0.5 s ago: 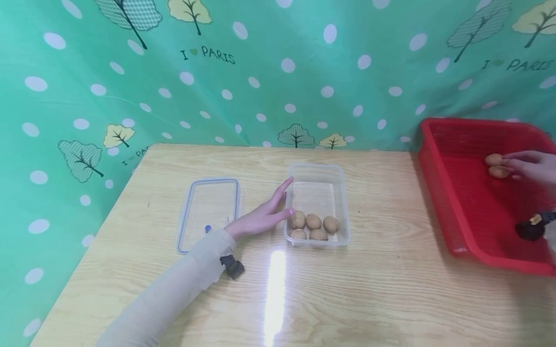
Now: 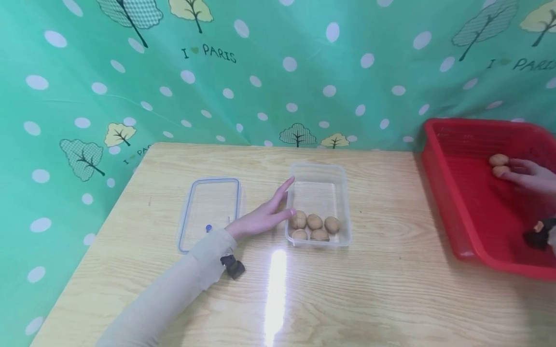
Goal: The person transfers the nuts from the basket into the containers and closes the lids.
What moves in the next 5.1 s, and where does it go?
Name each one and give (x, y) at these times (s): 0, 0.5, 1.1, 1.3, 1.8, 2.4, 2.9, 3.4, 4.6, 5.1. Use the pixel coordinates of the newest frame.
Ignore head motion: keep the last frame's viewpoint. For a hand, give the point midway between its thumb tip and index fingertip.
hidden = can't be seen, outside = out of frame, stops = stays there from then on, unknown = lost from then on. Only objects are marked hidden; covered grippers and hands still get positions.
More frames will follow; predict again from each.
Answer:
brown walnut: hidden hidden (464, 177) (463, 174) (471, 167) (474, 146) (481, 133) (476, 125) (415, 144) (384, 164)

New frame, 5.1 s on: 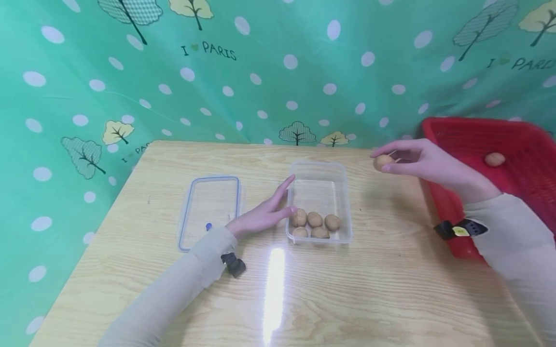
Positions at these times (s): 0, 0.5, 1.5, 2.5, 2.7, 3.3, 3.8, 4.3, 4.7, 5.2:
brown walnut: (384, 163) (357, 180) (317, 196) (303, 201) (301, 201) (304, 197) stops
right hand: (378, 161) (350, 180) (309, 197) (301, 204) (301, 203) (304, 199) (316, 192) (339, 185) (368, 172) (406, 158)

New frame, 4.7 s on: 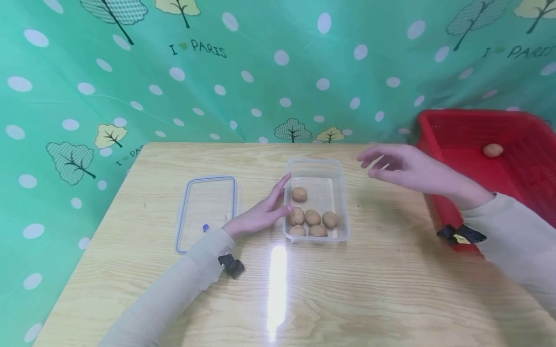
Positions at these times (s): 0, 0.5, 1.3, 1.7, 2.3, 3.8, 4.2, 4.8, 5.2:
brown walnut: (493, 150) (493, 150) hidden hidden hidden (489, 151) (483, 153) (460, 154) (447, 160)
right hand: (363, 168) (401, 153) (450, 136) (461, 140) (470, 140) (501, 145) (488, 150) (467, 154) (445, 159)

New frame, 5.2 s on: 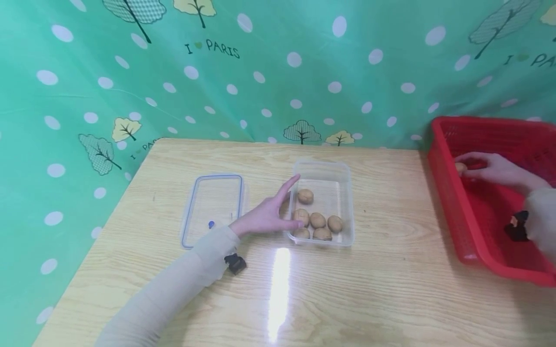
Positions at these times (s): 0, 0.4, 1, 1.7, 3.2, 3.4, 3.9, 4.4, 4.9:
brown walnut: (460, 169) (471, 156) (476, 137) (450, 140) (348, 194) (341, 197) (329, 202) (319, 203) (315, 203)
right hand: (457, 168) (468, 155) (476, 135) (450, 139) (345, 193) (337, 197) (325, 202) (313, 203) (309, 203)

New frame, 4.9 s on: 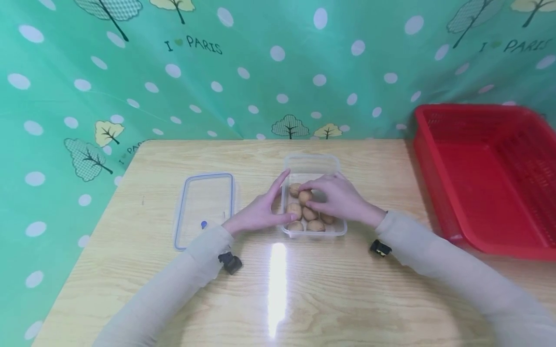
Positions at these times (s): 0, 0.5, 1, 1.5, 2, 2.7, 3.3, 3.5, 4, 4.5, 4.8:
clear plastic lid with blue seal: (205, 211) (205, 211) (205, 211) (205, 211) (205, 211) (205, 211) (205, 211) (205, 211) (207, 210) (214, 202) (212, 196)
left hand: (289, 193) (289, 192) (288, 188) (286, 183) (261, 185) (210, 185) (177, 195) (172, 194) (169, 191) (181, 191) (182, 188)
right hand: (300, 198) (303, 192) (307, 185) (307, 176) (288, 172) (241, 186) (224, 192) (220, 194) (221, 187) (232, 188) (232, 184)

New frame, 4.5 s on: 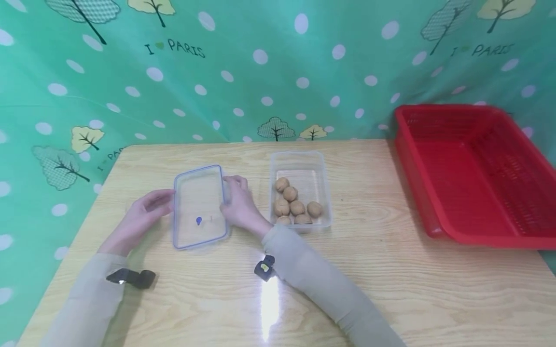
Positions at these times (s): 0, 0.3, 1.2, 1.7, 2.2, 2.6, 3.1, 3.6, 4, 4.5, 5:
clear plastic lid with blue seal: (201, 206) (198, 201) (211, 195) (226, 192) (251, 184) (268, 183) (285, 182) (296, 186) (299, 187) stops
left hand: (166, 197) (168, 193) (180, 190) (193, 186) (215, 177) (231, 177) (248, 175) (260, 177) (264, 178) stops
right hand: (219, 191) (219, 187) (231, 179) (248, 176) (275, 170) (293, 170) (309, 169) (321, 172) (324, 175) stops

